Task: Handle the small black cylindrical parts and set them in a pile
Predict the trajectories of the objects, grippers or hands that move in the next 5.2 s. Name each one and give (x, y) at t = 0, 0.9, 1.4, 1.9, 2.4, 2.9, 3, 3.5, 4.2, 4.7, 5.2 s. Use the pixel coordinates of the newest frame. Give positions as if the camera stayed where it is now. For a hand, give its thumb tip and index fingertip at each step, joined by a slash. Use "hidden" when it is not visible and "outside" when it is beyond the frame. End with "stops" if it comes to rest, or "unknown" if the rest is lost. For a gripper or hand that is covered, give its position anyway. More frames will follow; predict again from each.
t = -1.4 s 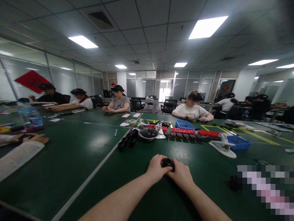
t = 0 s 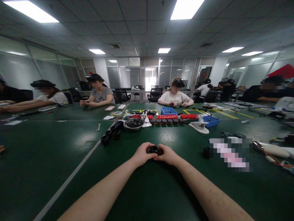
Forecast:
right hand: (155, 159)/(156, 153) (153, 155)/(155, 150) (156, 159)/(155, 153) (153, 158)/(153, 147) (153, 156)/(155, 151) (156, 157)/(155, 153) (155, 158)/(154, 152) (154, 155)/(155, 150) (153, 156)/(156, 151) (154, 157)/(155, 152) (156, 159)/(155, 154)

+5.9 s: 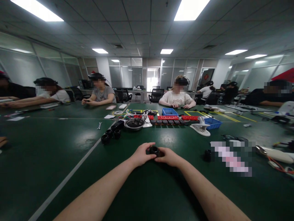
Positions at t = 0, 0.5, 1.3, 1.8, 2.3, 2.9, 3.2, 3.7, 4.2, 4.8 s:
left hand: (155, 157)/(157, 145) (155, 154)/(154, 146) (147, 140)/(146, 136) (152, 144)/(150, 137) unknown
right hand: (155, 161)/(155, 155) (152, 156)/(156, 153) (167, 140)/(166, 132) (158, 150)/(159, 139) (158, 150)/(159, 139) (166, 136)/(171, 145) (164, 138)/(163, 140) (167, 135)/(165, 143) (158, 148)/(159, 139) (161, 141)/(160, 137)

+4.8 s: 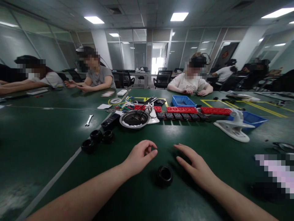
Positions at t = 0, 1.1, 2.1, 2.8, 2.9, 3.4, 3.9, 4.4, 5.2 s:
black threaded cylindrical fitting: (164, 176) (168, 171) (167, 171) (167, 167) (167, 168) (165, 164) (166, 164) (162, 163) (165, 169)
black ring nut: (164, 177) (168, 174) (167, 174) (167, 169) (167, 170) (165, 167) (167, 166) (163, 166) (167, 172)
left hand: (156, 150)/(157, 149) (169, 181)/(168, 162) (173, 192)/(170, 155) (167, 179)/(169, 159) (167, 181)/(171, 162) (167, 177)/(166, 159) (168, 181)/(168, 160) (165, 174)/(163, 160) (168, 182)/(170, 165)
right hand: (177, 158)/(173, 147) (167, 193)/(164, 167) (171, 191)/(163, 169) (165, 183)/(162, 164) (168, 182)/(164, 169) (163, 178)/(165, 166) (169, 177)/(162, 167) (162, 172)/(166, 167) (168, 185)/(163, 171)

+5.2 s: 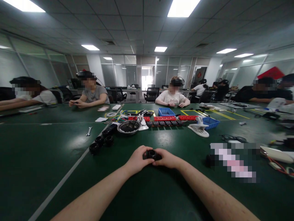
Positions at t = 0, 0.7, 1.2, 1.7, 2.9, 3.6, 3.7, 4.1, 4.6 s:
black threaded cylindrical fitting: (151, 154) (151, 155) (149, 153) (151, 155) (150, 154) (149, 155) (149, 155) (149, 156) (139, 158)
black ring nut: (152, 156) (152, 156) (150, 155) (152, 156) (151, 155) (150, 155) (151, 153) (159, 149) (154, 150)
left hand: (153, 161)/(154, 151) (151, 161)/(153, 150) (151, 158)/(151, 150) (152, 162)/(153, 152) (152, 160)/(151, 151) (153, 165)/(149, 157) (153, 164)/(149, 157) (153, 163)/(149, 155) (143, 164)/(140, 156)
right hand: (154, 165)/(150, 157) (154, 165)/(150, 155) (149, 161)/(151, 153) (151, 165)/(154, 158) (149, 165)/(151, 154) (148, 158)/(150, 146) (147, 154)/(149, 148) (160, 142)/(159, 150) (152, 153)/(152, 145)

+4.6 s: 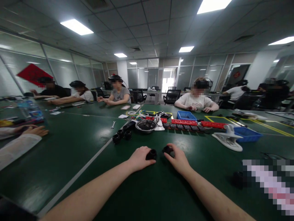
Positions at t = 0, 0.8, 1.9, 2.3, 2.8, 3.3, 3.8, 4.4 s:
black threaded cylindrical fitting: (152, 155) (125, 141) stops
black ring nut: (168, 150) (166, 153) (166, 152) (167, 152) (167, 153) (167, 153) (147, 144) (124, 135)
left hand: (156, 162)/(153, 154) (138, 153)/(133, 140) (140, 148)/(135, 143) (139, 151)/(133, 143) (149, 157)/(146, 143) (171, 157)/(171, 148) (138, 136)/(136, 129) (126, 137)/(127, 130)
right hand: (166, 153)/(166, 146) (178, 143)/(181, 155) (169, 149)/(170, 148) (169, 150)/(169, 149) (173, 145)/(172, 151) (173, 145)/(177, 137) (175, 143)/(180, 154) (171, 147)/(174, 154)

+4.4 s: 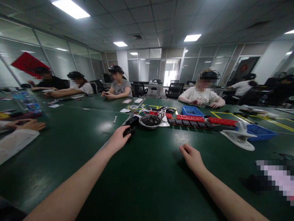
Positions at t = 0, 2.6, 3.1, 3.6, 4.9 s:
black cylindrical fitting with ring nut: (253, 183) (253, 183) (253, 183) hidden (176, 163)
left hand: (130, 134)/(131, 127) (183, 149)/(193, 170) (200, 175)/(197, 158) (199, 180)/(195, 158) (178, 167)/(176, 157)
right hand: (179, 147)/(183, 154) (160, 184)/(160, 159) (270, 144)/(268, 162) unknown

